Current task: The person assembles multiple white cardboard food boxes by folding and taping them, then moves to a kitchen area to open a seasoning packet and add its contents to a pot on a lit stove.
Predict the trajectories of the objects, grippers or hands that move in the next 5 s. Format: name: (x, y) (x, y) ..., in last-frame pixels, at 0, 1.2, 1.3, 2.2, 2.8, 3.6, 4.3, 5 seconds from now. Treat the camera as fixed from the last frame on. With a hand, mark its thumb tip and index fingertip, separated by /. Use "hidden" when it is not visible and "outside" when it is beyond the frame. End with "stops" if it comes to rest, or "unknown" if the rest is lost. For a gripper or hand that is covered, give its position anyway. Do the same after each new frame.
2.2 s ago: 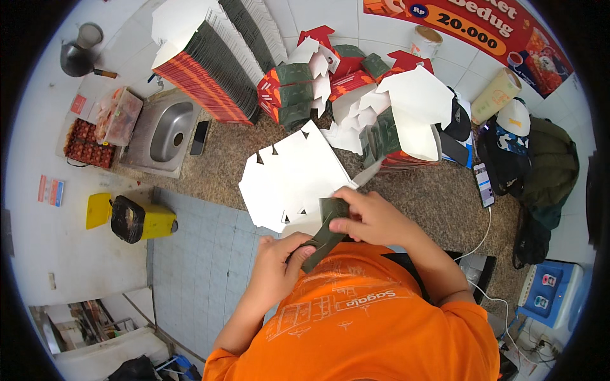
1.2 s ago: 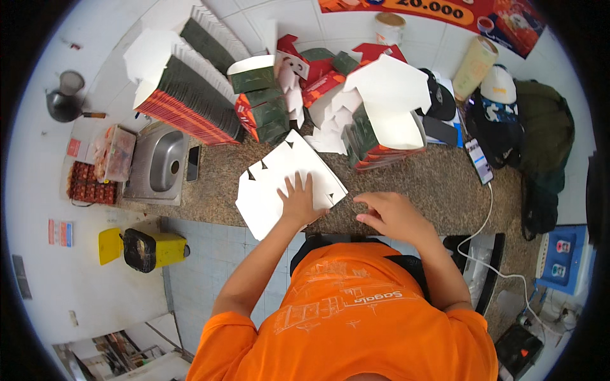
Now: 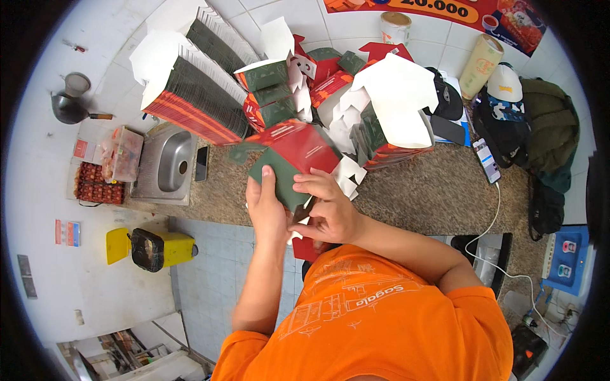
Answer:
red and green cardboard food box: (294, 167) (300, 208) (301, 209) (297, 200) (262, 229) (289, 208) (244, 37) (256, 61)
red and green cardboard food box: hidden hidden hidden hidden (290, 174) (290, 174) (293, 187) (290, 165)
left hand: (263, 169)/(270, 161) (306, 226)/(303, 221) (307, 227)/(303, 220) (326, 261)/(327, 252) (262, 228)/(274, 216) (276, 239)/(274, 227) (272, 73)/(249, 46) (272, 170)/(286, 172)
right hand: (296, 231)/(307, 209) (318, 218)/(321, 204) (319, 221)/(322, 208) (323, 152)/(322, 138) (295, 249)/(273, 224) (311, 212)/(310, 197) (348, 200)/(340, 172) (303, 231)/(311, 210)

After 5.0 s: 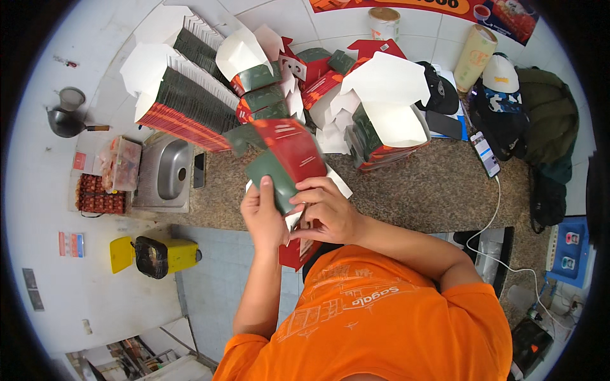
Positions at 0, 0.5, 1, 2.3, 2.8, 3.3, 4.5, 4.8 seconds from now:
red and green cardboard food box: (284, 170) (270, 199) (316, 242) (291, 222) (301, 232) (317, 255) (301, 69) (301, 69)
red and green cardboard food box: hidden (286, 186) (286, 186) (286, 186) (286, 186) (286, 186) (273, 192) (257, 211)
left hand: (265, 176)/(279, 178) (260, 205)/(259, 192) (305, 239)/(305, 235) (292, 220)/(296, 212) (294, 237)/(287, 226) (315, 257)/(297, 249) (253, 199)/(253, 190) (257, 212)/(258, 202)
right hand: (299, 235)/(306, 215) (286, 226)/(292, 219) (319, 232)/(314, 218) (310, 239)/(293, 214) (330, 228)/(316, 198) (339, 268)/(326, 247) (283, 250)/(287, 227) (280, 237)/(269, 214)

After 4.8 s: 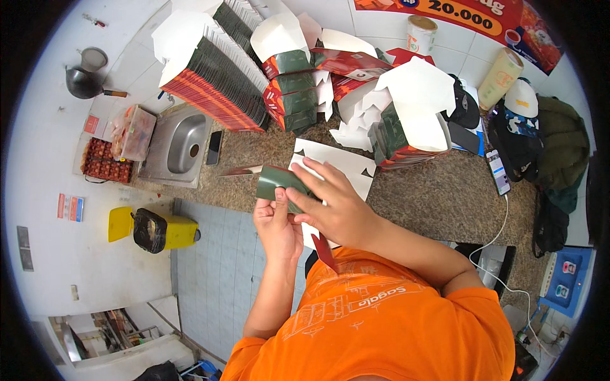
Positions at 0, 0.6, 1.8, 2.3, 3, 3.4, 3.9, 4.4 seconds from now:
red and green cardboard food box: (286, 186) (300, 179) (307, 196) (312, 196) (317, 209) (330, 251) (365, 31) (363, 36)
red and green cardboard food box: (338, 167) (338, 167) (338, 167) (338, 167) (338, 167) (338, 167) (319, 187) (305, 177)
left hand: (280, 189)/(282, 180) (289, 180)/(294, 169) (324, 232)/(327, 228) (273, 200)/(287, 187) (298, 224)/(291, 206) (317, 250)/(300, 227) (372, 201)/(348, 179) (287, 179)/(296, 177)
right hand: (301, 218)/(295, 192) (318, 210)/(326, 201) (340, 181)/(348, 166) (326, 240)/(308, 214) (345, 204)/(333, 172) (335, 252)/(331, 231) (379, 78)/(395, 19) (316, 241)/(327, 226)

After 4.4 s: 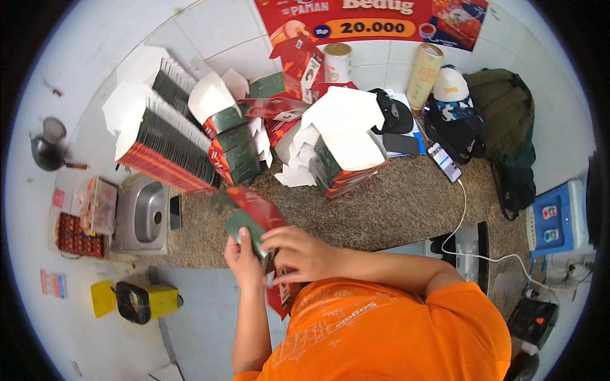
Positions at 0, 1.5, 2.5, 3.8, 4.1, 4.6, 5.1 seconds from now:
red and green cardboard food box: (255, 224) (305, 281) (271, 251) (260, 257) (242, 64) (284, 63) (284, 63)
flat dark phone: (400, 144) (400, 144) (400, 144) (400, 144) (400, 144) (396, 144) (482, 115)
left hand: (243, 229)/(250, 226) (291, 292)/(286, 289) (259, 249)/(263, 242) (235, 254)/(217, 229) (172, 104)/(156, 79) (449, 195)/(458, 183) (410, 166)/(401, 151)
right hand: (281, 278)/(285, 262) (299, 280)/(299, 270) (287, 277)/(265, 246) (246, 263)/(243, 245) (303, 184)/(309, 161) (405, 158)/(402, 127) (482, 134)/(488, 113)

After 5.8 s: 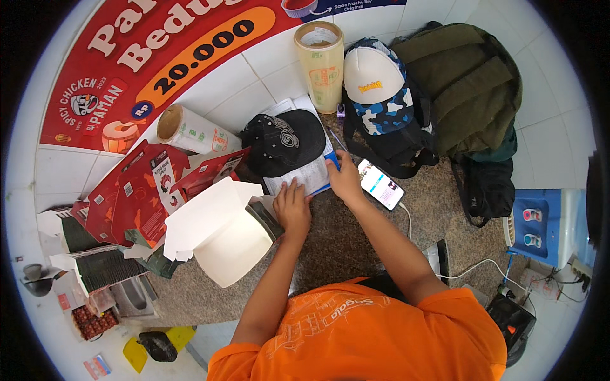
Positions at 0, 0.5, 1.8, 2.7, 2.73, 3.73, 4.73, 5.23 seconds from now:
blue folder with papers: (322, 171) (333, 197) (304, 250) (299, 263) (299, 264) (295, 270) (333, 247) (333, 247)
ballpoint pen: hidden hidden (238, 293) (307, 250) (308, 250) (358, 212) hidden hidden
left hand: (310, 197)/(301, 185) (326, 191)/(305, 172) (239, 368)/(264, 349) (301, 275)/(293, 262) (302, 276)/(296, 264) (301, 281)/(286, 260) (313, 292)/(308, 277) (241, 367)/(249, 371)
right hand: (328, 163)/(338, 151) (346, 192)/(347, 184) (352, 249)/(364, 244) (343, 250)/(337, 232) (340, 253)/(333, 235) (364, 225)/(368, 221) (352, 192)/(353, 184) (260, 297)/(256, 289)

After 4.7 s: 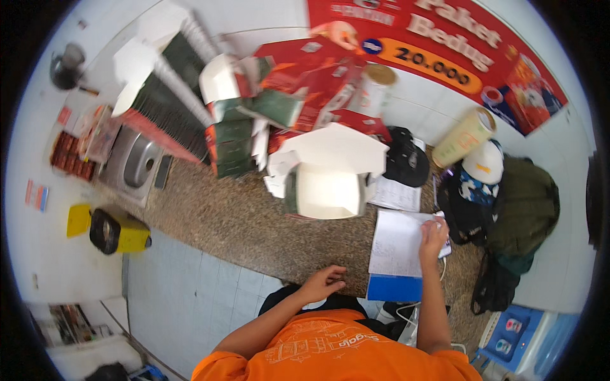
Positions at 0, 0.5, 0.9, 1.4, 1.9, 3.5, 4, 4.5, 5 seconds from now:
left hand: (342, 285)/(343, 271) (189, 314)/(194, 324) (149, 325)/(153, 325) (184, 369)/(188, 370) (149, 349)/(154, 352) (72, 316)/(74, 316) (86, 344)/(86, 349) (80, 343)/(82, 348) (72, 341)/(75, 346)
right hand: (423, 227)/(428, 222) (284, 261)/(286, 252) (199, 264)/(200, 257) (148, 278)/(149, 274) (107, 308)/(110, 306) (75, 289)/(76, 288) (65, 284)/(66, 283) (74, 316)/(75, 314) (88, 356)/(88, 355)

